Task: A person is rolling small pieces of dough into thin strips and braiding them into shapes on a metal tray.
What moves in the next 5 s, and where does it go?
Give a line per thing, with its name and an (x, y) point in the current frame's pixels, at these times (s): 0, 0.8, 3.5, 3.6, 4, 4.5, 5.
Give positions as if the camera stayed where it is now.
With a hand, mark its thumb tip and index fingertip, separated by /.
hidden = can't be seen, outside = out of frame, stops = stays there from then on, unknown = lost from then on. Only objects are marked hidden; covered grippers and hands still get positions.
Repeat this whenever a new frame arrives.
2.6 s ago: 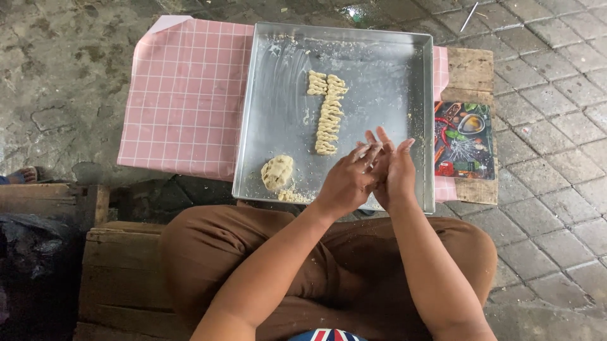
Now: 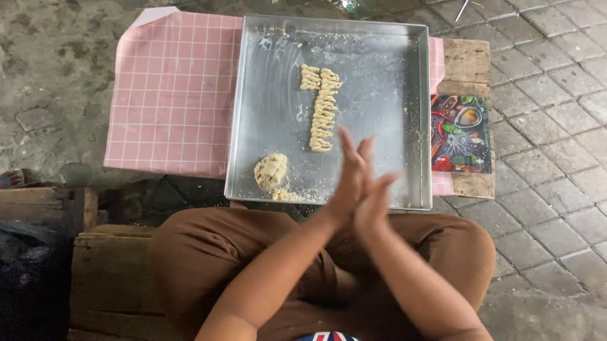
left hand: (334, 144)/(333, 116) (342, 147)/(348, 127) (356, 158)/(328, 117) (373, 173)/(330, 119) (370, 169)/(344, 127) (296, 139)/(351, 123) (332, 130)/(351, 114)
right hand: (398, 175)/(369, 137) (383, 184)/(355, 144) (390, 165)/(369, 132) (400, 172)/(369, 142) (374, 163)/(360, 134) (424, 137)/(388, 114) (358, 157)/(358, 151)

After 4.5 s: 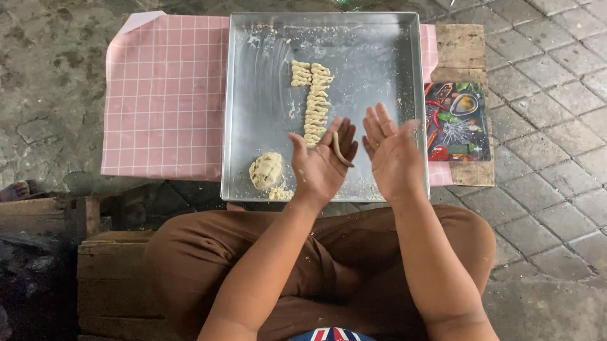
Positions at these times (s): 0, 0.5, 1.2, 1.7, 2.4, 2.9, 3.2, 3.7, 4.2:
thin dough strip: (340, 152) (341, 143) (351, 149) (349, 149) (333, 157) (338, 156) (337, 156) (337, 157) (339, 162)
left hand: (285, 136)/(340, 117) (318, 125)/(338, 108) (338, 147)/(338, 145) (333, 150)/(333, 148) (334, 151)/(334, 149) (335, 155)/(333, 151) (336, 162)/(335, 151) (331, 155)/(330, 152) (341, 167)/(338, 157)
right hand: (412, 128)/(376, 106) (348, 151)/(348, 145) (360, 156)/(362, 147) (374, 137)/(368, 164) (336, 167)/(341, 139) (340, 155)/(339, 156) (344, 154)/(340, 154) (342, 158)/(342, 159) (346, 153)/(343, 170)

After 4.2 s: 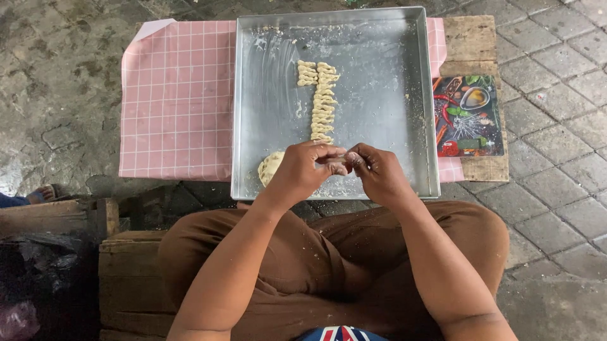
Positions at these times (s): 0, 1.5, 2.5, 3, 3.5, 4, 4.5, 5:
thin dough strip: (343, 159) (350, 157) hidden hidden hidden (342, 157) (352, 147) (354, 144)
left hand: (345, 164)/(342, 155) (345, 162)/(347, 156) (363, 179)/(341, 116) (378, 194)/(364, 133) (384, 172)/(337, 133) (293, 125)/(345, 116) (341, 143)/(339, 117) (337, 149)/(340, 129)
right hand: (350, 150)/(348, 167) (371, 140)/(355, 165) (340, 164)/(339, 132) (404, 163)/(368, 124) (368, 147)/(347, 115) (425, 137)/(395, 98) (361, 145)/(360, 143) (372, 142)/(372, 137)

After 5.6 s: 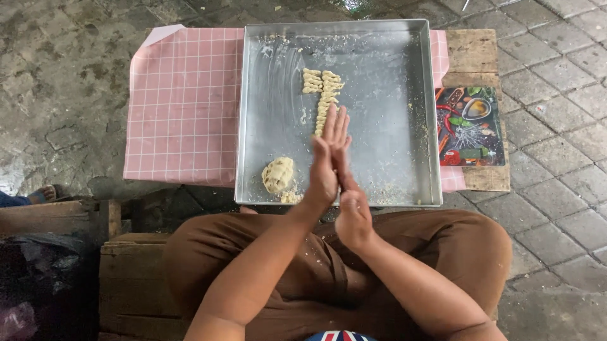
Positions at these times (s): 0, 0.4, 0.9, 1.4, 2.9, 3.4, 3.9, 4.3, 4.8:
thin dough strip: hidden hidden hidden hidden (366, 149) (358, 162) (363, 154) (366, 154) (370, 150)
left hand: (310, 135)/(337, 104) (338, 149)/(339, 110) (388, 184)/(369, 143) (381, 170)/(393, 153) (352, 141)/(358, 141) (361, 145)/(358, 135) (351, 139)/(364, 154) (357, 151)/(361, 153) (359, 154)/(359, 145)
right hand: (347, 184)/(342, 146) (349, 175)/(355, 139) (393, 192)/(394, 121) (451, 146)/(398, 107) (372, 155)/(375, 149) (368, 156)/(371, 144) (376, 152)/(377, 148) (372, 153)/(375, 151) (387, 140)/(381, 158)

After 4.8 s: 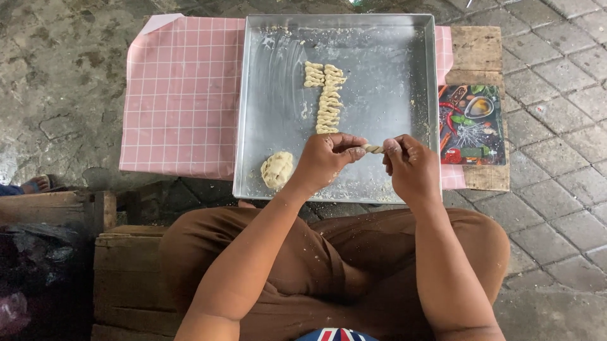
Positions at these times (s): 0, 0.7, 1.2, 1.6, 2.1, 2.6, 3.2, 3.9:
thin dough strip: (374, 149) (361, 143) (366, 142) (365, 145) (357, 144) (361, 143) (335, 141) (331, 98)
left hand: (363, 152)/(362, 143) (354, 132)/(355, 132) (355, 135)/(354, 133) (358, 140)/(356, 131) (347, 132)/(343, 130) (354, 139)/(349, 132) (328, 140)/(329, 130) (320, 101)/(323, 94)
right hand: (391, 139)/(384, 156) (363, 153)/(376, 130) (371, 142)/(380, 147) (382, 138)/(372, 163) (372, 149)/(363, 143) (370, 143)/(376, 147) (349, 141)/(347, 150) (347, 103)/(347, 102)

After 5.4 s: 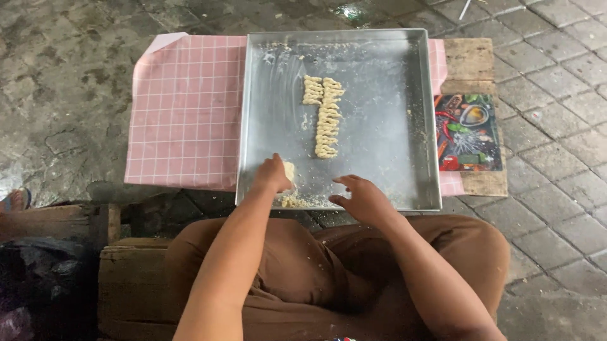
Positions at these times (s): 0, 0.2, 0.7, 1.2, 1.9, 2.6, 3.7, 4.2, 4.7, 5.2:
large dough lump: (284, 173) (278, 174) (293, 154) (325, 160) (269, 148) (270, 170) stops
small dough piece: hidden hidden hidden hidden (339, 185) (348, 167) (345, 165) (361, 168) (493, 125) hidden
tiny dough scrap: hidden hidden hidden hidden hidden hidden hidden (305, 141) (315, 148) (312, 148)
left hand: (289, 187)/(276, 163) (284, 182)/(271, 166) (303, 157)/(298, 139) (334, 167)/(329, 141) (278, 163)/(264, 144) (347, 181)/(348, 151) (344, 168)/(346, 158) (305, 145)/(311, 139) (318, 154)/(318, 145) (315, 153)/(316, 147)
right hand: (332, 199)/(334, 181) (325, 206)/(328, 187) (331, 174)/(332, 162) (334, 176)/(343, 158) (334, 189)/(336, 184) (352, 164)/(354, 158) (347, 165)/(350, 160) (362, 163)/(362, 162) (495, 126)/(495, 116) (488, 156)/(517, 165)

